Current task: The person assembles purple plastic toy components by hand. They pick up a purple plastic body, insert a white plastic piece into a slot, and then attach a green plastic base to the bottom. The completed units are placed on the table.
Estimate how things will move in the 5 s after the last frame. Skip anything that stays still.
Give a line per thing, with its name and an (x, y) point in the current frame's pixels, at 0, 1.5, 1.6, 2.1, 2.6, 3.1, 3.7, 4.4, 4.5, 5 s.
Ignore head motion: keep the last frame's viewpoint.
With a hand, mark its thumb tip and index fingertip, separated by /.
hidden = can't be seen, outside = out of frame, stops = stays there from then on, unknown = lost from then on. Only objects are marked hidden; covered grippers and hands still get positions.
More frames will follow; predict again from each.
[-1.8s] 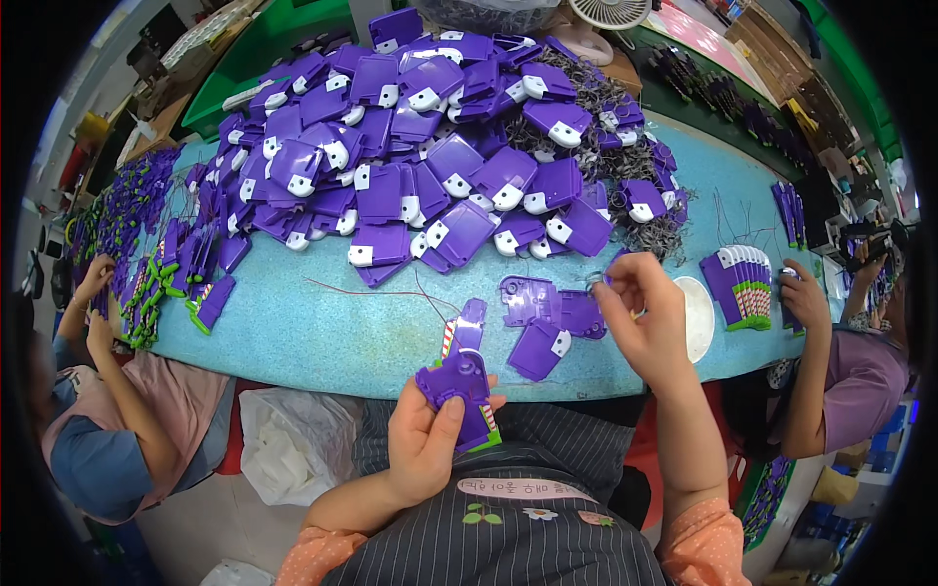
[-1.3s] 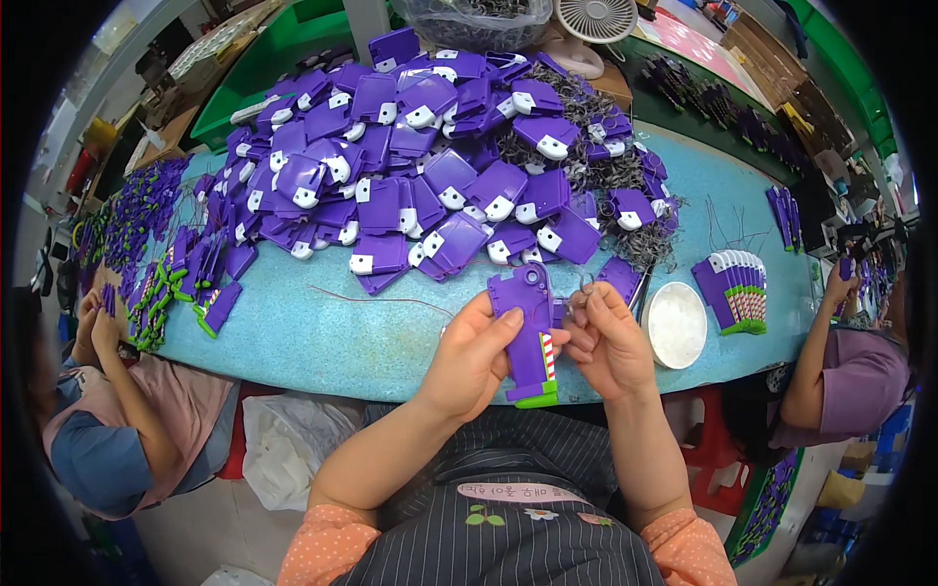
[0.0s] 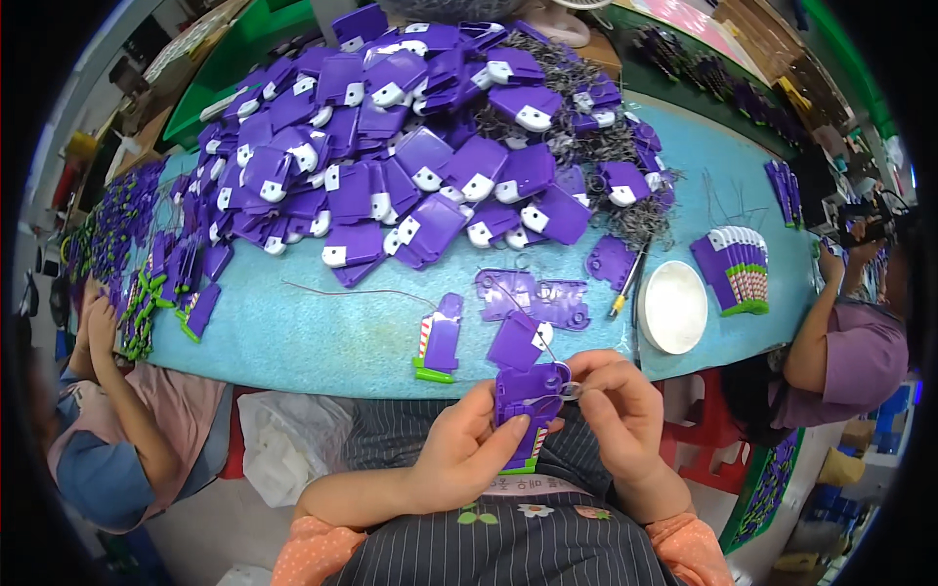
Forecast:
purple toy wing with green tip and wire: (523, 445) (498, 498) (499, 498) (501, 493) (524, 462) (505, 433) (520, 435) (720, 279) stops
purple inner housing half: (529, 391) (493, 451) (493, 452) (503, 453) (519, 439) (474, 412) (517, 431) hidden hidden hidden
purple housing cover with white corner: (519, 340) (498, 447) (496, 449) (506, 446) (521, 434) (474, 408) (519, 425) hidden hidden hidden
purple housing cover with white corner: (431, 226) (431, 226) (431, 226) (431, 226) (431, 226) (431, 226) (431, 226) (509, 367) (542, 457) (506, 395)
purple inner housing half: hidden hidden hidden hidden hidden hidden hidden (511, 370) (540, 460) (496, 393)
left hand: (523, 422)/(542, 380) (496, 486)/(507, 437) (499, 487)/(508, 446) (501, 472)/(503, 447) (515, 460)/(516, 441) (463, 426)/(472, 402) (517, 441)/(512, 421) (485, 368)/(507, 346) (514, 457)/(546, 446) (484, 424)/(492, 368)
right hand: (584, 398)/(580, 395) (516, 447)/(500, 418) (511, 449)/(498, 420) (525, 443)/(532, 427) (537, 433)/(544, 426) (517, 451)/(520, 446) (526, 441)/(528, 423) (689, 311)/(717, 278) (587, 490)/(567, 387) (503, 421)/(519, 362)

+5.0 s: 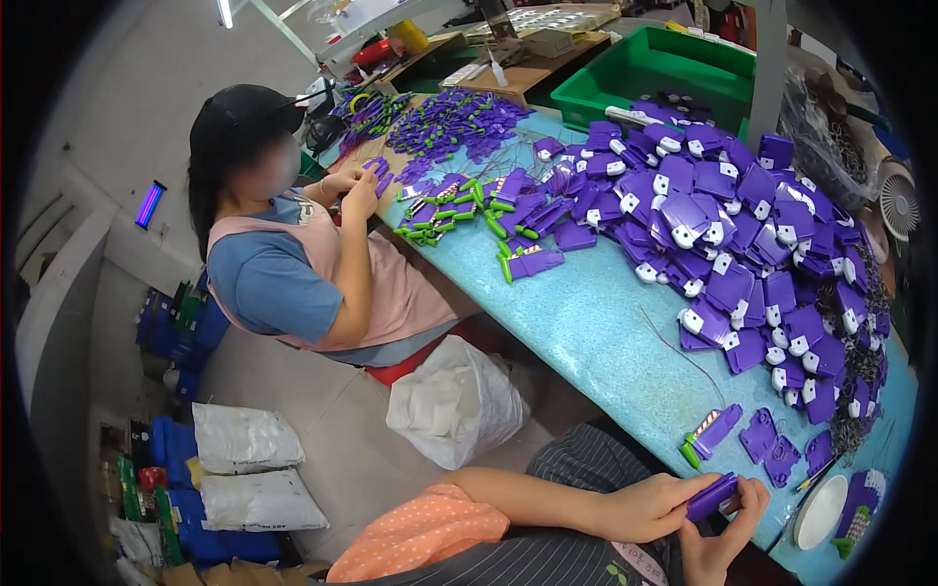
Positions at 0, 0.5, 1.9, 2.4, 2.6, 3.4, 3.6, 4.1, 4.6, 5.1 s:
purple toy wing with green tip and wire: (712, 435) (711, 430) (651, 524) (671, 514) (667, 517) (686, 504) (674, 507) (660, 531) (665, 530) (671, 530)
purple toy wing with green tip and wire: (532, 264) (562, 255) (653, 356) stops
purple housing cover with white corner: (714, 498) (758, 450) (757, 458) stops
purple inner housing half: (709, 492) (575, 244) (686, 494) (689, 477) (685, 485) (698, 492) (692, 494) (680, 503) stops
left hand: (687, 508)/(723, 473) (575, 258)/(565, 253) (687, 492)/(697, 487) (680, 488)/(698, 470) (673, 498)/(692, 483) (686, 510)/(702, 487) (683, 510)/(701, 480) (669, 518)/(686, 500) (675, 509)/(691, 499) (672, 516)/(689, 503)
right hand: (687, 515)/(742, 480) (675, 465)/(717, 417) (754, 466)/(760, 438) (713, 490)/(719, 500) (711, 492)/(716, 507) (722, 492)/(724, 496) (715, 496)/(722, 488) (701, 505)/(713, 507) (711, 501)/(718, 512) (707, 507)/(718, 514)

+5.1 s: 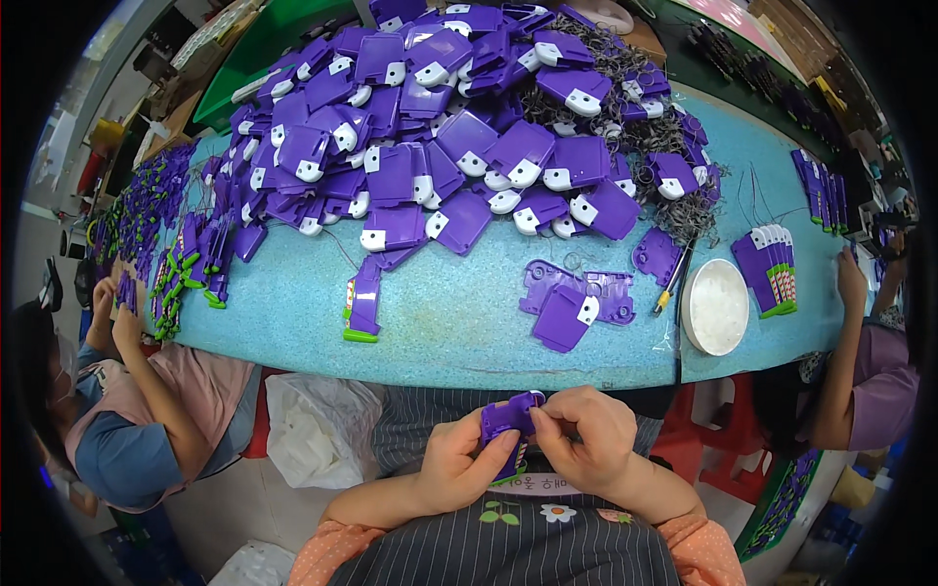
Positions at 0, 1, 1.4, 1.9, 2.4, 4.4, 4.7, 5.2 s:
purple toy wing with green tip and wire: (510, 457) (503, 437) (502, 434) (507, 459) (508, 474) (498, 471) (512, 467) (501, 454)
purple inner housing half: (510, 416) (514, 421) (513, 421) (510, 420) (512, 424) (493, 415) (504, 409) (486, 406)
left hand: (509, 436)/(522, 409) (518, 436)/(521, 402) (514, 435)/(519, 399) (510, 438)/(519, 409) (511, 442)/(526, 417) (494, 444)/(505, 407) (502, 441)/(517, 397) (489, 427)/(501, 391)
right hand: (537, 409)/(553, 411) (542, 411)/(556, 412) (540, 407)/(552, 406) (538, 416)/(556, 414) (545, 415)/(562, 418) (513, 438)/(509, 393) (517, 425)/(505, 395) (608, 316)/(620, 289)

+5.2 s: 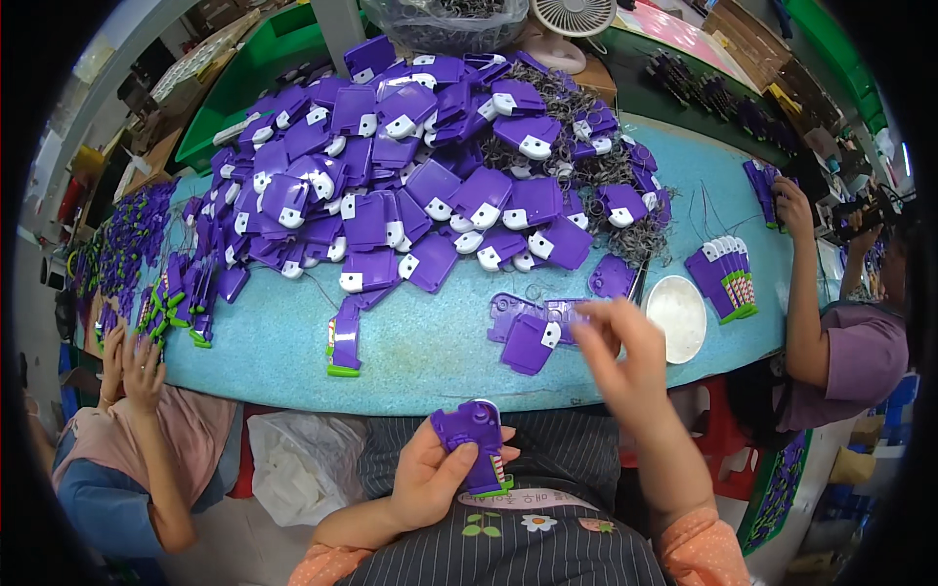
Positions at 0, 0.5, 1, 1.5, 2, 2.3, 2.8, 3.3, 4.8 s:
purple toy wing with green tip and wire: (485, 472) (495, 471) (544, 472) (531, 485) (489, 501) (492, 509) (498, 513) (498, 507) (505, 446)
purple housing cover with white corner: (531, 343) (531, 343) (531, 343) (531, 343) (530, 347) (552, 451) (513, 467) (517, 467) (475, 415)
purple inner housing half: (467, 428) (481, 430) (537, 422) (544, 446) (479, 458) (497, 456) (509, 471) (516, 473) (477, 422)
small metal torsion spring: hidden (693, 325) (661, 398) (565, 437) (491, 448) (512, 442) hidden hidden hidden
left hand: (472, 447)/(480, 414) (479, 452)/(494, 416) (534, 450)/(547, 408) (532, 471)/(550, 441) (481, 485)/(494, 448) (499, 493)/(508, 448) (519, 496)/(525, 458) (510, 488)/(516, 459) (475, 426)/(475, 412)
right hand: (574, 339)/(584, 314) (707, 336)/(709, 339) (672, 401)/(673, 401) (580, 439)/(586, 419) (545, 361)/(558, 329) (565, 451)/(564, 432) (527, 460)/(517, 437) (536, 465)/(540, 447) (518, 470)/(520, 460)

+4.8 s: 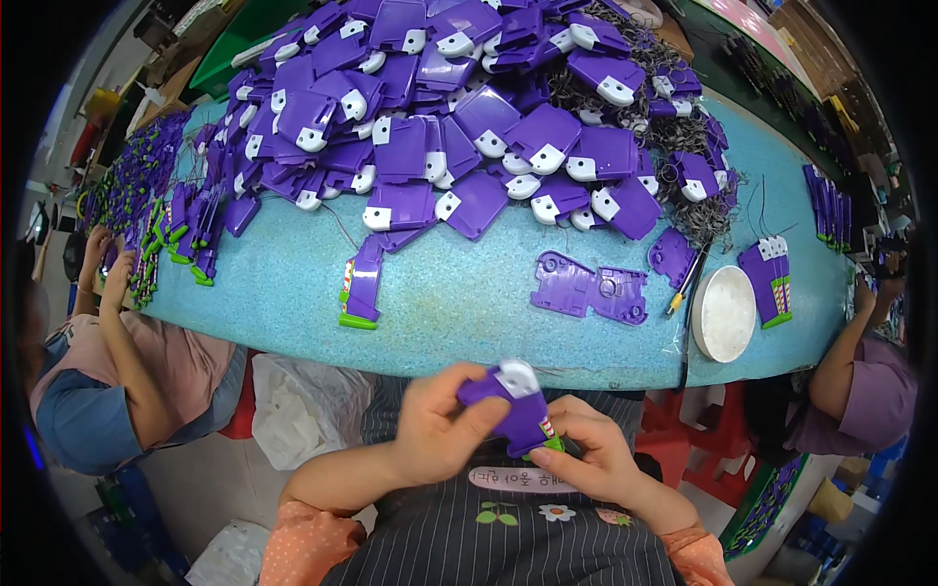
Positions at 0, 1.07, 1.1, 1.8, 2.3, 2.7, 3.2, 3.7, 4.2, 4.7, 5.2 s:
purple toy wing with green tip and wire: (532, 431) (548, 444) (548, 440) (566, 426) (761, 300) (773, 290) (778, 301) stops
purple toy wing with green tip and wire: (362, 286) (362, 286) (362, 286) (362, 286) (362, 286) (362, 286) (362, 286) (362, 286) (461, 367) (484, 447) (493, 444)
purple housing cover with white corner: (501, 390) (551, 434) (551, 430) (598, 372) (757, 254) (774, 263) stops
purple inner housing half: (500, 394) (552, 439) (551, 435) (598, 377) hidden hidden hidden hidden hidden hidden hidden
purple housing cover with white corner: (400, 207) (400, 207) (400, 207) (400, 207) (394, 199) (492, 348) (533, 376) (535, 280) (538, 271) stops
purple inner housing half: hidden hidden hidden hidden hidden (487, 350) (524, 376) (289, 291) (392, 339) (497, 392) (489, 387)
left hand: (499, 401)/(499, 383) (534, 445)/(531, 430) (534, 445)/(529, 428) (593, 420)/(562, 408) (421, 223)/(381, 187) (489, 398)/(464, 307) (505, 422)/(522, 344) (277, 288)/(297, 275) (381, 344)/(410, 315) (489, 406)/(501, 381) (486, 407)/(498, 372)
right hand: (538, 452)/(541, 440) (552, 439)/(554, 420) (554, 439)/(556, 420) (601, 395)/(591, 365) (773, 269)/(781, 261) (784, 276)/(801, 268) (517, 418)/(543, 330) (486, 337)/(499, 245) (505, 402)/(493, 379) (588, 331)/(568, 300) (538, 396)/(537, 389)

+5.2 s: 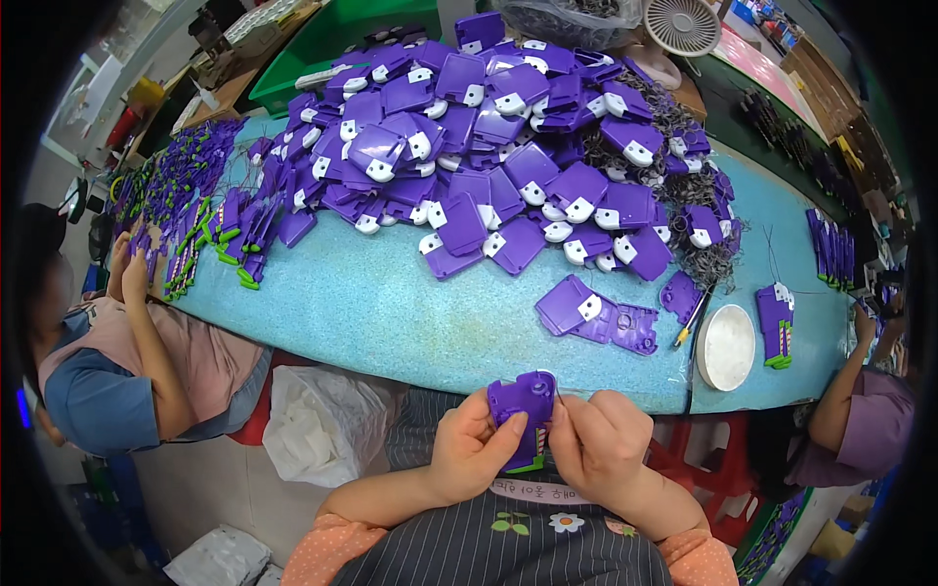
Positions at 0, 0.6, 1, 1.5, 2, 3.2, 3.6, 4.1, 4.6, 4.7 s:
purple toy wing with green tip and wire: (525, 447) (531, 452) (530, 465) (538, 450) (532, 455) (539, 435) (550, 443) (545, 455) (566, 410) (578, 409)
purple inner housing half: (522, 400) (532, 414) (532, 419) (534, 420) (528, 404) (549, 419) (536, 399) (534, 404) (555, 347) (572, 342)
left hand: (518, 419)/(530, 389) (528, 432)/(544, 406) (528, 438)/(541, 413) (534, 436)/(540, 411) (532, 427)/(548, 403) (548, 433)/(552, 401) (537, 426)/(547, 392) (532, 423)/(545, 395) (557, 361)/(569, 342) (570, 362)/(583, 343)
right hand: (564, 409)/(565, 402) (570, 413)/(578, 408) (570, 412)/(580, 415) (566, 411)/(577, 408) (585, 376)/(587, 351) (567, 420)/(558, 387) (551, 414)/(546, 395) (635, 325)/(643, 317) (741, 369)/(748, 377) (733, 368)/(739, 375)

